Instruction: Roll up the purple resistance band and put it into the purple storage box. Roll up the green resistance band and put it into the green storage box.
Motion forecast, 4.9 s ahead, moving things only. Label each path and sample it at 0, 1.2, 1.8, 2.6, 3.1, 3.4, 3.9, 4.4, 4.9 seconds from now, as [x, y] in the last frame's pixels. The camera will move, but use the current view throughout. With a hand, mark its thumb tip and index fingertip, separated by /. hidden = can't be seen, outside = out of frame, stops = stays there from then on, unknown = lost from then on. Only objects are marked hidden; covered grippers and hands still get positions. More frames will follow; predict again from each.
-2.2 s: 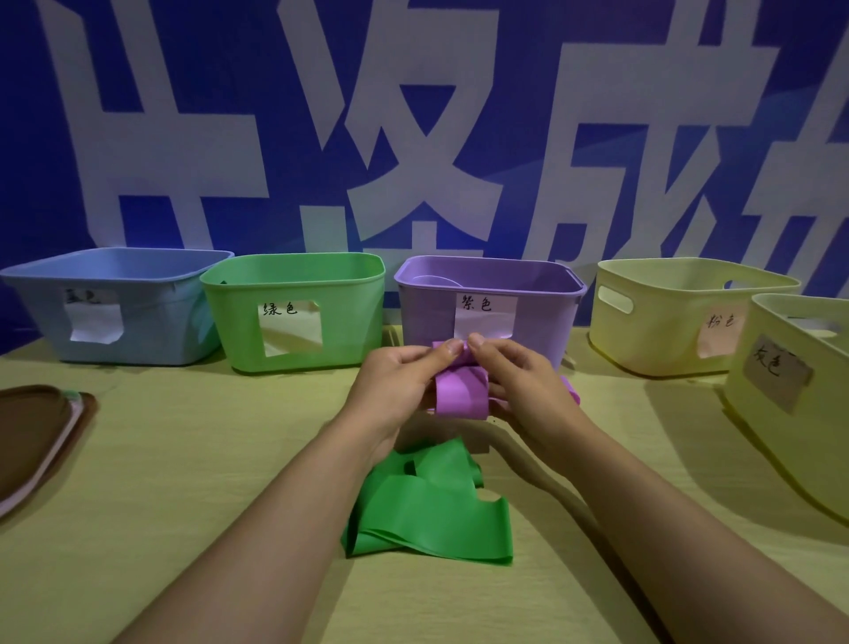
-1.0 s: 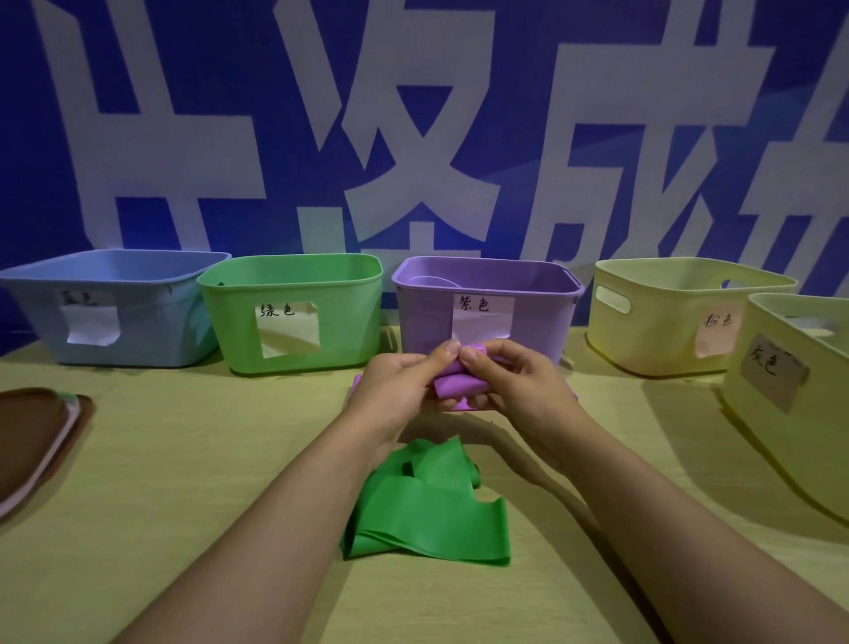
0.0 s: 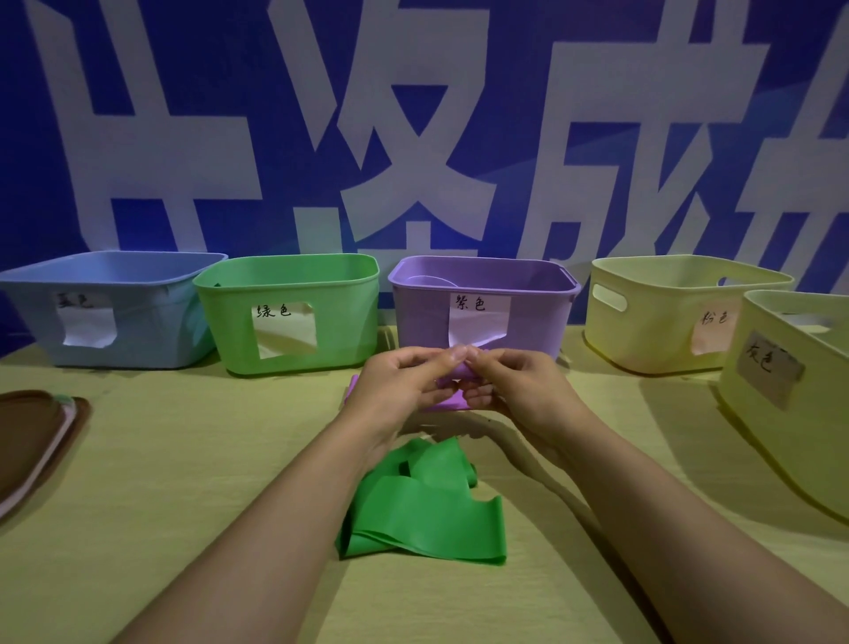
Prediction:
purple resistance band: [458, 368] [457, 366] [447, 372] [465, 365] [473, 326] [478, 265] [441, 282] hidden hidden
left hand: [466, 355]/[461, 359] [464, 377]/[458, 351] [447, 359]/[446, 352] [453, 369]/[451, 333] [439, 332]/[434, 323] [422, 320]/[407, 302] [427, 341]/[400, 311] [427, 344]/[397, 316] [403, 366]/[370, 339]
right hand: [470, 350]/[457, 369] [470, 344]/[457, 376] [459, 358]/[453, 369] [468, 361]/[448, 378] [472, 333]/[465, 343] [467, 269]/[479, 263] [438, 282]/[454, 278] [436, 285]/[450, 280] [453, 349]/[455, 341]

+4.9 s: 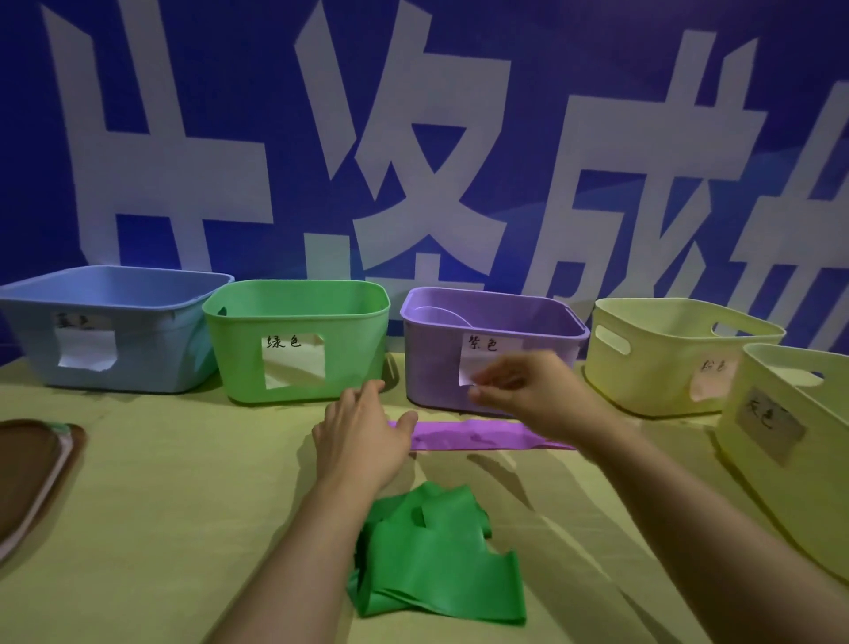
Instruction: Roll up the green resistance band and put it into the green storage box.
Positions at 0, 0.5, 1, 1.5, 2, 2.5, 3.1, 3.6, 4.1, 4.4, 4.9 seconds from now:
green resistance band: [448, 511] [456, 513] [477, 454] [486, 458] [462, 449] [454, 418] [489, 429] [485, 482] [486, 497] [481, 510] [486, 520]
left hand: [414, 405]/[380, 374] [438, 401]/[430, 399] [497, 421]/[488, 407] [498, 432]/[496, 376] [471, 362]/[466, 351] [466, 236]/[463, 236] [496, 206]/[485, 191] [485, 326]/[483, 305] [481, 367]/[475, 345] [473, 399]/[468, 376] [471, 387]/[471, 384]
right hand: [469, 394]/[469, 384] [448, 477]/[457, 482] [497, 385]/[486, 406] [506, 375]/[483, 404] [462, 438]/[461, 445] [460, 428]/[479, 435] [516, 518]/[510, 509] [508, 550]/[518, 554] [513, 366]/[498, 361] [481, 378]/[472, 381] [485, 386]/[475, 397]

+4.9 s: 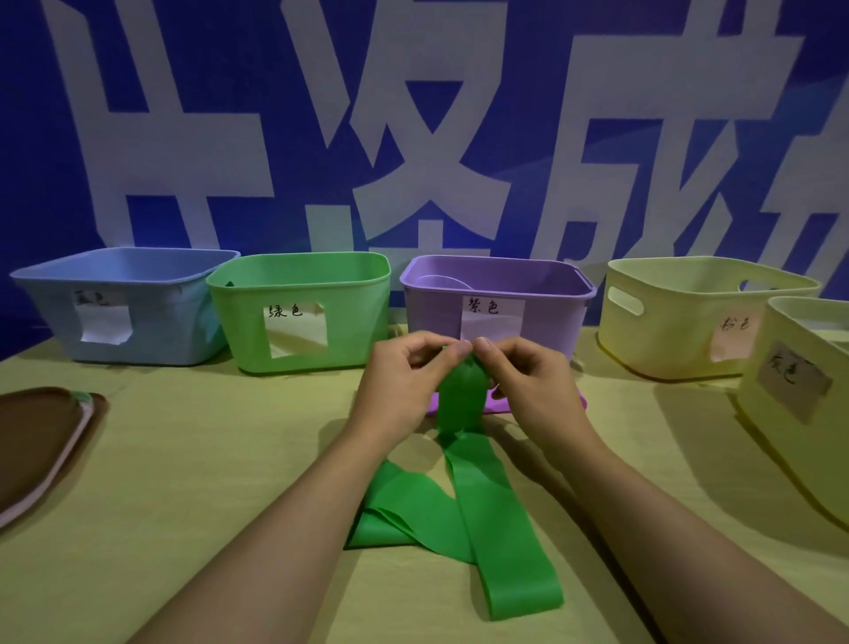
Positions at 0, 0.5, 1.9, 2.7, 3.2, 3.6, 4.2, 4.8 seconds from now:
left hand: [466, 347]/[467, 344] [467, 353]/[468, 344] [462, 337]/[467, 357] [461, 360]/[463, 350] [462, 373]/[461, 352] [466, 377]/[463, 351] [467, 353]/[464, 365] [469, 375]/[466, 361]
right hand: [479, 345]/[470, 357] [482, 346]/[474, 345] [485, 351]/[476, 356] [481, 354]/[477, 345] [489, 342]/[480, 368] [485, 349]/[476, 364] [476, 362]/[471, 357] [485, 340]/[468, 369]

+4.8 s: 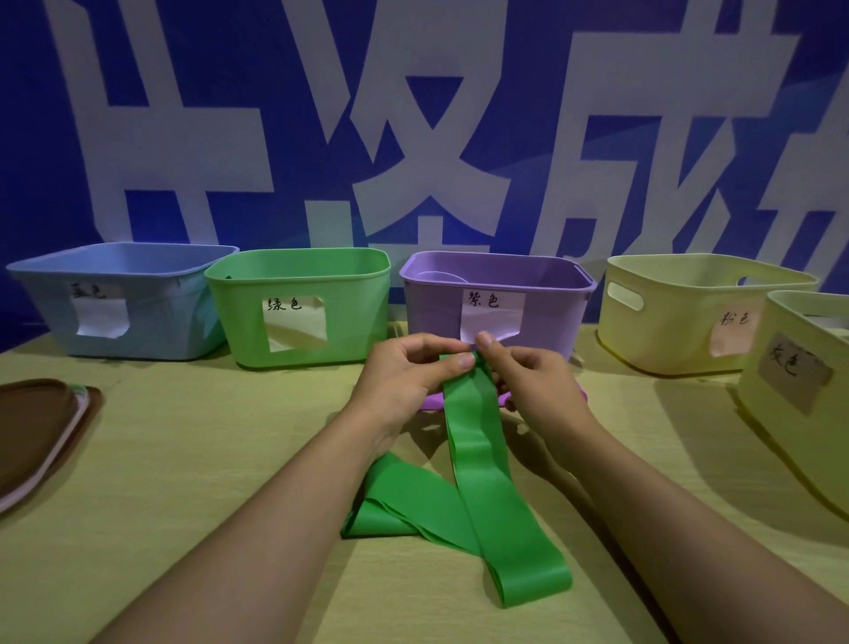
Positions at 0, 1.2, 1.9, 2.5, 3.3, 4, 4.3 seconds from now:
green resistance band: [484, 475] [477, 460] [472, 455] [469, 445] [468, 442] [468, 425] [464, 420]
left hand: [469, 366]/[467, 353] [466, 354]/[464, 354] [467, 371]/[463, 355] [468, 338]/[465, 361] [467, 356]/[464, 355] [468, 360]/[465, 353] [466, 343]/[468, 368]
right hand: [486, 331]/[469, 361] [490, 331]/[474, 352] [476, 350]/[467, 363] [474, 362]/[467, 353] [485, 334]/[471, 378] [477, 355]/[470, 356] [475, 356]/[470, 352]

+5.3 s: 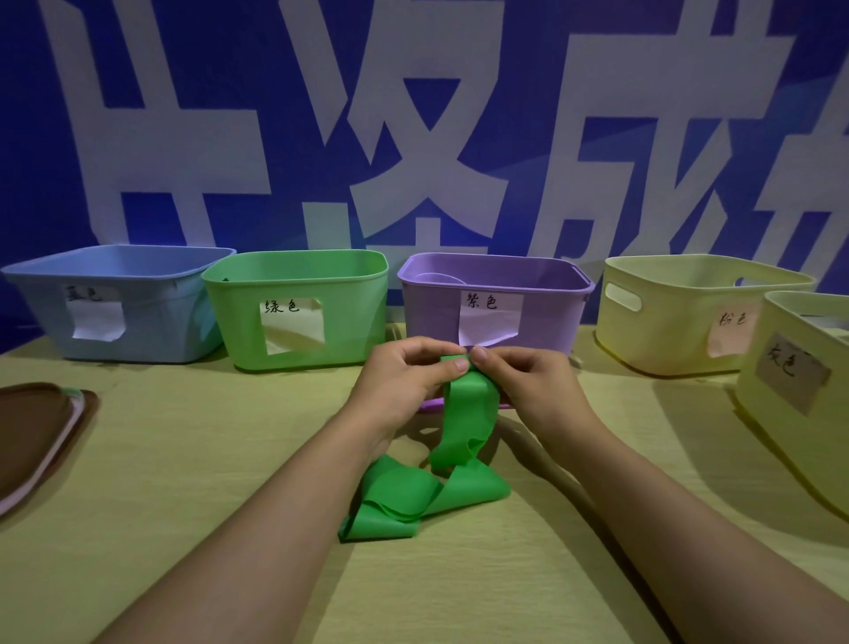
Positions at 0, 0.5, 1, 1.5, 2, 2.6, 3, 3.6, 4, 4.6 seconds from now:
green resistance band: [467, 408] [465, 390] [463, 381] [473, 389] [467, 376] [458, 378] [470, 379] [468, 372] stops
left hand: [466, 368]/[464, 355] [468, 328]/[470, 355] [464, 343]/[466, 349] [468, 361]/[466, 344] [476, 355]/[464, 337] [467, 337]/[464, 359] [470, 365]/[467, 354] [458, 351]/[469, 349] [460, 347]/[463, 364] [467, 374]/[465, 356]
right hand: [476, 350]/[465, 357] [477, 353]/[465, 339] [482, 335]/[469, 338] [485, 331]/[475, 358] [479, 349]/[472, 348] [472, 358]/[467, 342] [485, 331]/[472, 361] [478, 346]/[470, 367] [471, 355]/[465, 357] [481, 338]/[467, 367]

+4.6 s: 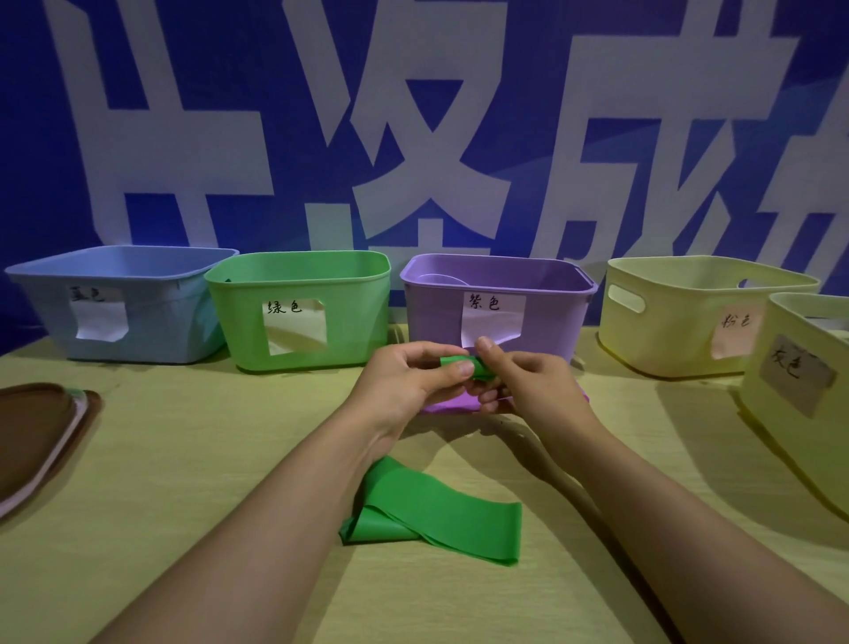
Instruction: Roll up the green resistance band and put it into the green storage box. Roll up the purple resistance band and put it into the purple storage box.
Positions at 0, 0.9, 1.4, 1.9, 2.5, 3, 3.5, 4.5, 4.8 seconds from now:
green resistance band: [467, 368] [465, 332] [440, 326] [405, 309] [346, 246] hidden hidden hidden hidden
purple resistance band: [462, 402] [462, 402] [462, 402] [462, 402] [462, 402] [462, 402] [462, 402] [499, 303] [513, 292]
left hand: [470, 375]/[468, 357] [469, 339]/[468, 327] [437, 325]/[448, 330] [403, 299]/[401, 303] [354, 243]/[340, 241] [353, 247]/[342, 235] [389, 370]/[359, 401] [472, 190]/[476, 181] [505, 78]/[519, 53]
right hand: [484, 339]/[470, 368] [476, 334]/[455, 329] [480, 328]/[457, 348] [433, 366]/[446, 337] [420, 379]/[432, 353] [425, 378]/[436, 352] [438, 380]/[452, 356] [463, 271]/[471, 254] [468, 244]/[476, 213]

